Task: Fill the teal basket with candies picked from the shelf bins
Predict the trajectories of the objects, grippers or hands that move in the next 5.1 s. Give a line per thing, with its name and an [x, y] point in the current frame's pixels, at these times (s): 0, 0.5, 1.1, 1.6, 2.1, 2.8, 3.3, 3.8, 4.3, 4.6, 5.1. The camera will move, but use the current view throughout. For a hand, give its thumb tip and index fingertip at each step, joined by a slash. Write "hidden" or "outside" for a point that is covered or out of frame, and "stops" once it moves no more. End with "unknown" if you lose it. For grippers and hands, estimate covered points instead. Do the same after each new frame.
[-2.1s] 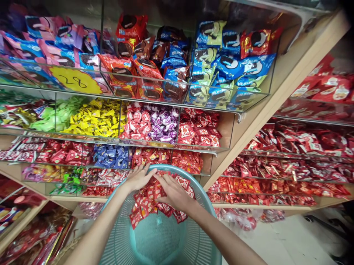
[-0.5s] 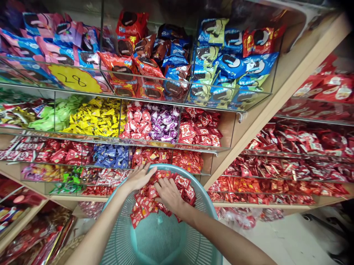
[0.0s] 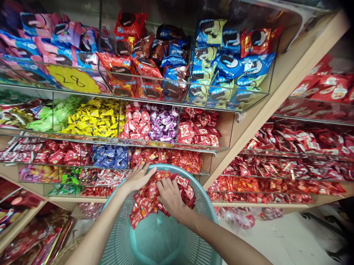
red-orange candy packet: hidden hidden hidden hidden [187, 167] [151, 174] [148, 176] stops
right hand: [157, 194]/[159, 187] [191, 162]/[191, 162] [187, 165]/[191, 171] [183, 167]/[190, 169] [187, 162]/[188, 166] [152, 171]/[152, 171] [151, 171]/[150, 167] [170, 158]/[167, 158] unknown

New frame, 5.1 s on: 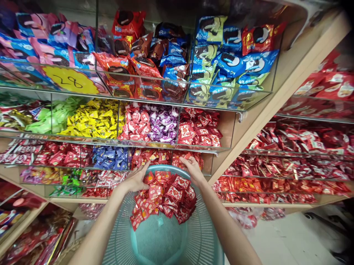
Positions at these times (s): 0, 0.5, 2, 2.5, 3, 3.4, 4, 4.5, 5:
red-orange candy packet: [185, 158] [180, 162] [173, 167] [156, 178] [155, 176] [172, 165] [161, 174] hidden hidden
left hand: [149, 188]/[151, 162] [150, 186]/[150, 162] [148, 181]/[151, 162] [153, 183]/[152, 161] [153, 182]/[152, 162] [145, 171]/[147, 159] [147, 168]/[149, 160] stops
right hand: [182, 159]/[185, 160] [183, 161]/[185, 163] [175, 169]/[174, 164] [164, 182]/[159, 177] [158, 187]/[157, 177] [172, 171]/[176, 159] [161, 177]/[159, 166] [157, 178]/[152, 174] [166, 170]/[163, 166]

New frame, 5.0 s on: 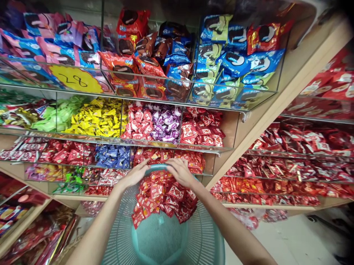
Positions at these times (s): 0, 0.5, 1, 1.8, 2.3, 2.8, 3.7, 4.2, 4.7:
red-orange candy packet: hidden hidden hidden [177, 168] [180, 168] [168, 179] [158, 184] [170, 167] [173, 177]
right hand: [168, 169]/[165, 165] [193, 157]/[192, 157] [189, 155]/[189, 158] [186, 168]/[186, 169] [186, 167]/[186, 165] [173, 175]/[168, 173] [156, 194]/[152, 187] [177, 167]/[173, 162] [170, 185]/[169, 171]

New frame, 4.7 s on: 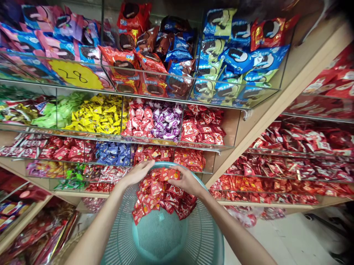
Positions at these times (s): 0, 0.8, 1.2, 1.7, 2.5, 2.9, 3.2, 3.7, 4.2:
red-orange candy packet: [173, 174] [190, 170] [171, 174] hidden hidden hidden hidden hidden hidden
right hand: [170, 182]/[169, 168] [190, 174]/[190, 167] [172, 181]/[171, 170] [159, 195]/[158, 181] [162, 191]/[162, 182] [163, 191]/[162, 183] [163, 190]/[162, 182] [161, 190]/[155, 183] [164, 187]/[158, 180]

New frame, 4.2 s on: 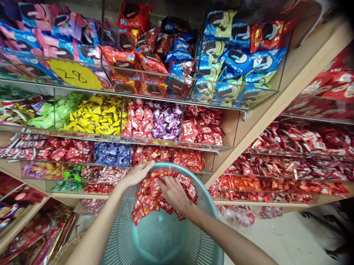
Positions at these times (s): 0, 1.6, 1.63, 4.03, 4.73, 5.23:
teal plastic basket: [161, 223] [155, 235] [155, 237] [81, 224] [79, 224] [62, 230]
left hand: [154, 163]/[155, 162] [151, 170]/[151, 168] [151, 169]/[152, 169] [103, 160]/[101, 164] [97, 165]/[97, 168] [90, 166]/[92, 169]
right hand: [164, 188]/[157, 181] [208, 231]/[206, 226] [209, 233]/[207, 228] unknown

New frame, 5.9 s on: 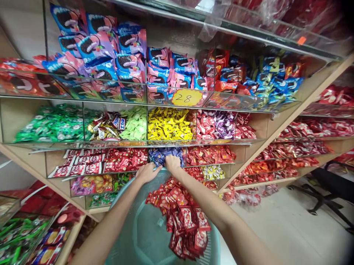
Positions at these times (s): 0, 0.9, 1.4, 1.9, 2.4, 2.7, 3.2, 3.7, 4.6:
blue candy packet: hidden [170, 167] [166, 171] [156, 190] [149, 190] [142, 201] [143, 213] stops
right hand: [166, 163]/[167, 162] [176, 165]/[177, 165] [173, 181]/[168, 180] [160, 195]/[157, 199] [157, 189]/[156, 192] [150, 202]/[148, 204] [150, 195]/[149, 192] [150, 193]/[153, 182] [161, 176]/[158, 174]

